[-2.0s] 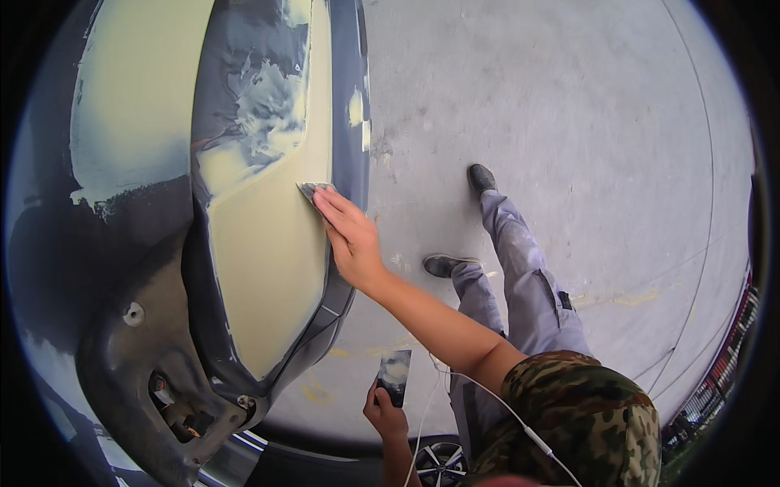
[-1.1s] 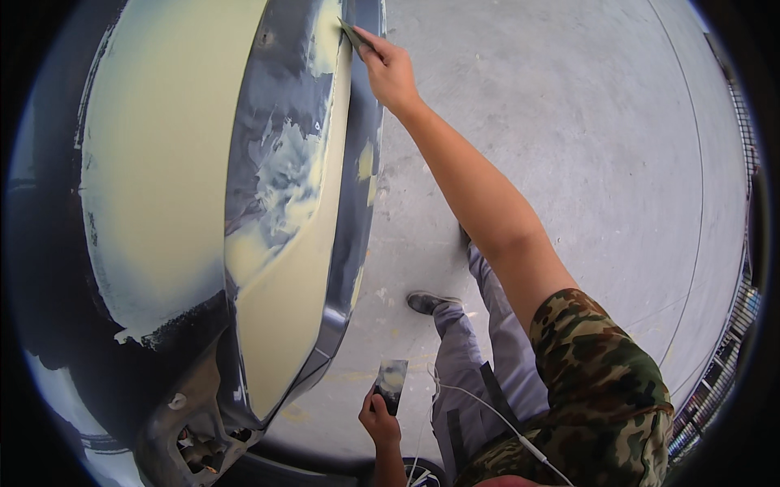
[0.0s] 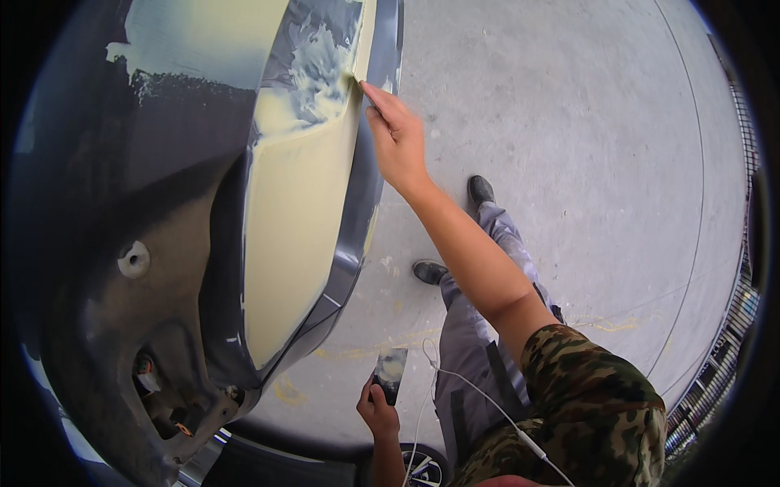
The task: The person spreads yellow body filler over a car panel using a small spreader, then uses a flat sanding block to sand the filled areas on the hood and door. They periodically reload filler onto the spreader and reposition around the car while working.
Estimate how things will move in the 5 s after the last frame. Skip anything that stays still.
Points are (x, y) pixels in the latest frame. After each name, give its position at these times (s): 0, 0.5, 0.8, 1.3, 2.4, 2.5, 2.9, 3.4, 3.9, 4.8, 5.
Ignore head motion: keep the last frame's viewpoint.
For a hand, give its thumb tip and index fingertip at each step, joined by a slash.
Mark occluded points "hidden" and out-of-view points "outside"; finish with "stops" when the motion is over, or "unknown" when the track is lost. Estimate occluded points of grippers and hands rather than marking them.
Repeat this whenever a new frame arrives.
wide metal filler spreader: (360, 88) (347, 165) (335, 205) (436, 155) outside (365, 3) (355, 59) (341, 137) (331, 203) (494, 109) (478, 157)
small filler-smeared spreader with black grip: (389, 374) (387, 379) (388, 377) (394, 299) (394, 322) (393, 325) (381, 351) (373, 366) (373, 363) (434, 170) (428, 184)
left hand: (372, 384)/(376, 372) (370, 389)/(374, 378) (372, 384)/(374, 374) (367, 306)/(374, 287) (367, 333)/(379, 321) (366, 335)/(379, 324) (355, 361)/(367, 348) (347, 377)/(359, 364) (347, 375)/(358, 363) (400, 166)/(403, 154) (390, 179)/(395, 170)
right hand: (372, 112)/(363, 87) (355, 194)/(346, 166) (347, 239)/(335, 212) (450, 157)/(433, 138) (377, 19)/outside (376, 24)/(369, 4) (366, 90)/(361, 63) (350, 173)/(345, 141) (343, 241)/(332, 210) (515, 116)/(485, 98) (497, 167)/(472, 153)

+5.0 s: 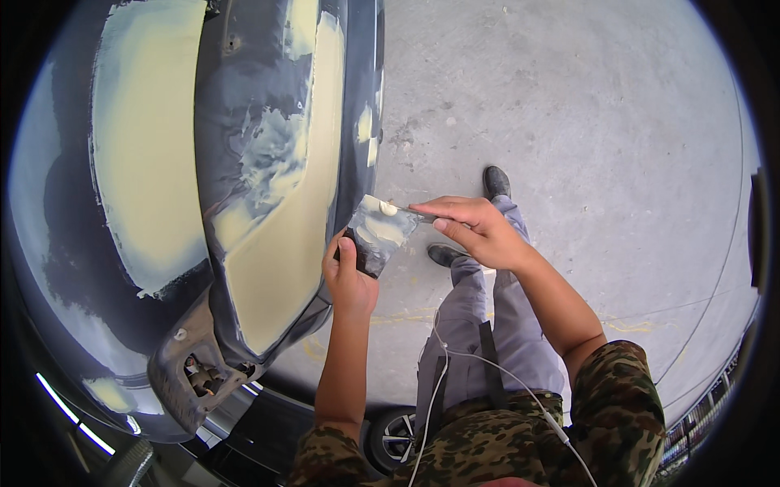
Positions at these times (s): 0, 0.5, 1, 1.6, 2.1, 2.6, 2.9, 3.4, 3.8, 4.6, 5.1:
wide metal filler spreader: (420, 215) (445, 191) (463, 183) (545, 158) (528, 20) (363, 20) (338, 17) (326, 50) (324, 72) (318, 139) (318, 157)
small filler-smeared spreader with black grip: (379, 234) (365, 279) (385, 276) (420, 251) (446, 187) (352, 284) (346, 315) (333, 319) (337, 318) (328, 328) (328, 334)
left hand: (340, 238)/(356, 217) (336, 284)/(348, 261) (354, 281)/(372, 265) (366, 260)/(394, 222) (381, 218)/(414, 181) (303, 306)/(331, 274) (304, 326)/(333, 303) (296, 330)/(322, 313) (297, 329)/(326, 310) (290, 339)/(315, 317) (290, 345)/(311, 320)
right hand: (438, 226)/(415, 211) (460, 185)/(449, 188) (481, 178)/(473, 179) (572, 150)/(558, 147) (543, 31)/(529, 18) (378, 34)/(364, 18) (357, 35)/(347, 17) (340, 66)/(328, 49) (335, 82)/(326, 65) (324, 147)/(320, 126) (317, 165)/(317, 149)

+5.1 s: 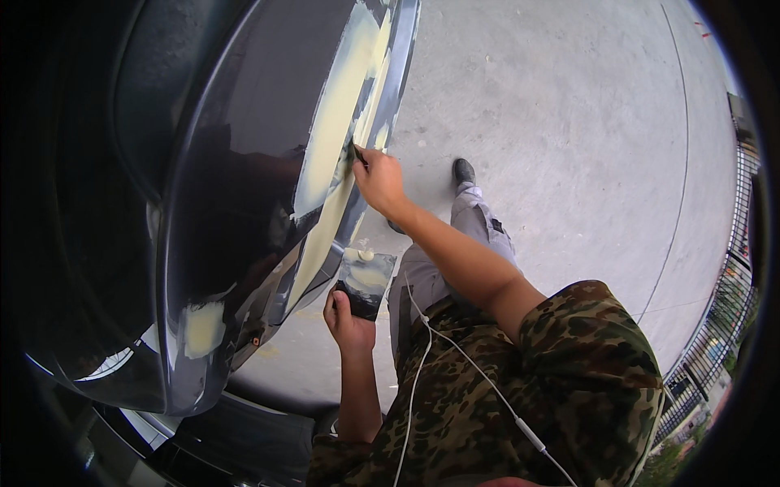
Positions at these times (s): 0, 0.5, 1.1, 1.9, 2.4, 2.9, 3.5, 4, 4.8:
wide metal filler spreader: (357, 156) (355, 172) (380, 192) (390, 80) (379, 85) (373, 139) (369, 159) (371, 173) (432, 150)
small filler-smeared spreader with black grip: (364, 282) (367, 282) (363, 294) (353, 300) (359, 296) (361, 294) (357, 294) (366, 289) (386, 253)
left hand: (334, 292)/(348, 274) (336, 292)/(348, 273) (330, 305)/(336, 276) (323, 314)/(329, 288) (326, 310)/(334, 284) (324, 308)/(333, 279) (322, 307)/(332, 278) (329, 302)/(342, 268) (352, 262)/(362, 229)
right hand: (357, 161)/(356, 149) (355, 171)/(354, 170) (383, 175)/(376, 181) (395, 72)/(392, 76) (379, 81)/(379, 86) (373, 118)/(375, 123) (365, 132)/(365, 136) (374, 143)/(369, 150) (449, 126)/(433, 125)

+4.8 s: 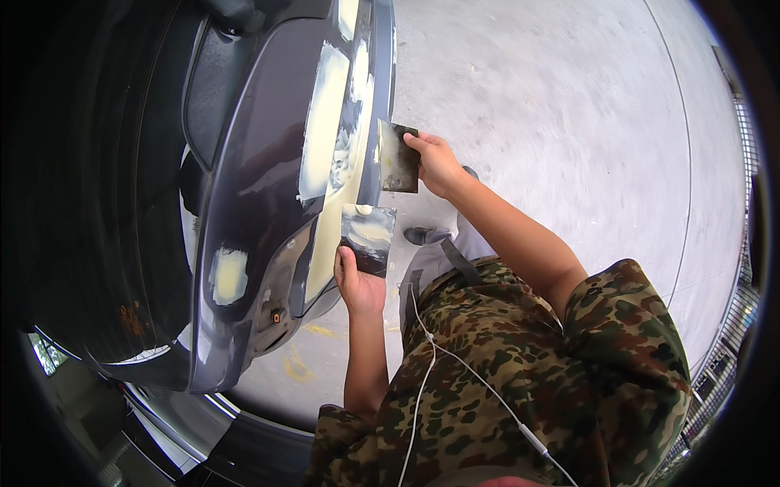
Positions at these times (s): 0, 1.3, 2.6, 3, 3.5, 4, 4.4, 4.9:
wide metal filler spreader: (399, 157) (412, 167) (395, 150) (369, 104) (363, 117) (366, 142) (364, 148) (383, 146)
small filler-smeared spreader with black grip: (367, 239) (359, 246) (360, 258) (354, 271) (355, 271) (354, 265) (355, 260) (365, 251)
left hand: (340, 247)/(348, 223) (335, 253)/(341, 231) (338, 265)/(341, 243) (332, 282)/(337, 261) (333, 283)/(339, 263) (330, 276)/(338, 257) (332, 271)/(340, 250) (341, 259)/(348, 237)
right hand: (407, 135)/(396, 137) (426, 154)/(416, 159) (394, 136)/(399, 150) (368, 101)/(376, 113) (362, 109)/(370, 120) (362, 119)/(370, 130) (360, 123)/(367, 133) (382, 123)/(387, 136)

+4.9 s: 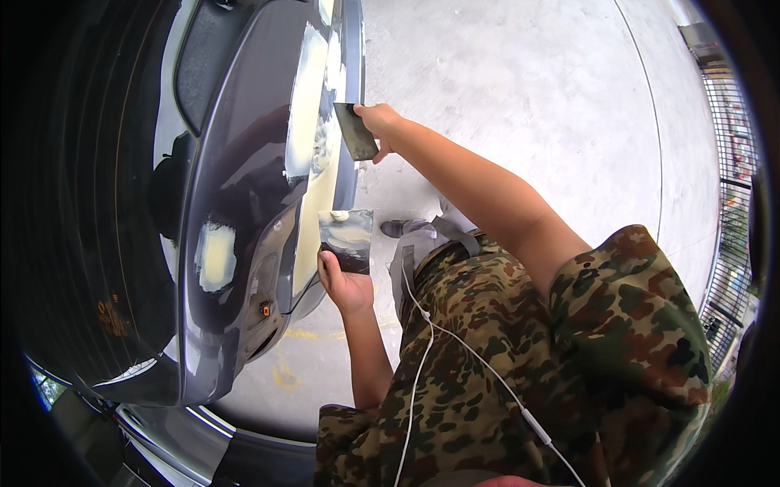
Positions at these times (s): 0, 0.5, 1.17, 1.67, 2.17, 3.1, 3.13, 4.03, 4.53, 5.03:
wide metal filler spreader: (356, 131) (426, 74) (523, 10) (525, 17) (514, 29) outside outside outside hidden (88, 47)
small filler-smeared spreader with black grip: (345, 241) (402, 156) (478, 10) outside outside outside outside outside hidden (91, 43)
left hand: (320, 253)/(326, 228) (374, 165)/(378, 145) (456, 3)/(463, 3) outside outside outside outside outside unknown
right hand: (354, 107)/(359, 121) (455, 56)/(428, 73) (533, 5)/(525, 15) (535, 14)/(529, 20) (513, 20)/(514, 28) outside outside unknown

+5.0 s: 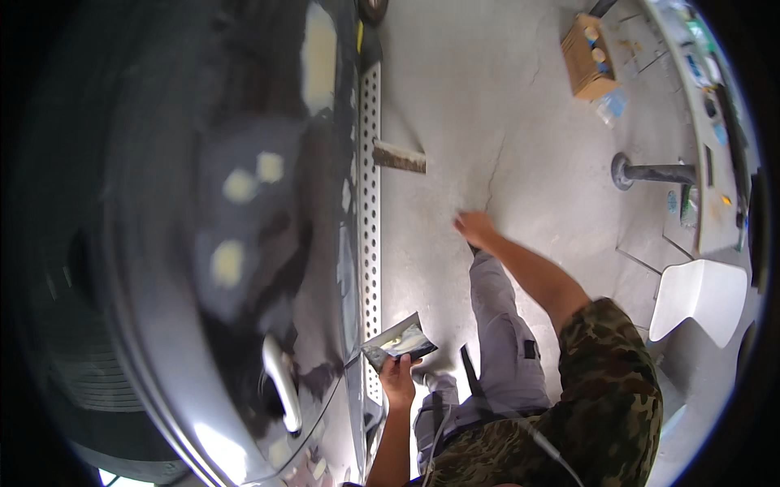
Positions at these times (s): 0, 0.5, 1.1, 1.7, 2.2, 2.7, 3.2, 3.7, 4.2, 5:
wide metal filler spreader: (388, 346) (410, 347) (418, 352) (380, 372) (456, 322) (501, 221) (467, 260) (451, 242) (347, 205) (294, 191)
small filler-smeared spreader with black grip: (409, 340) (430, 336) (434, 336) (418, 363) (459, 395) (425, 349) (446, 301) (410, 347) (299, 349) (319, 358)
left hand: (405, 355)/(404, 346) (432, 348)/(433, 353) (437, 350)/(439, 351) (418, 383)/(420, 370) (450, 411)/(448, 398) (415, 374)/(413, 348) (454, 332)/(434, 309) (405, 365)/(393, 345) (305, 378)/(301, 367) (311, 379)/(304, 364)
right hand: (456, 224)/(459, 218) (388, 168)/(372, 164) (394, 171)/(385, 162) (459, 320)/(436, 323) (491, 316)/(483, 313) (519, 178)/(499, 181) (484, 271)/(465, 255) (456, 211)/(445, 213) (351, 202)/(345, 192) (319, 210)/(305, 189)

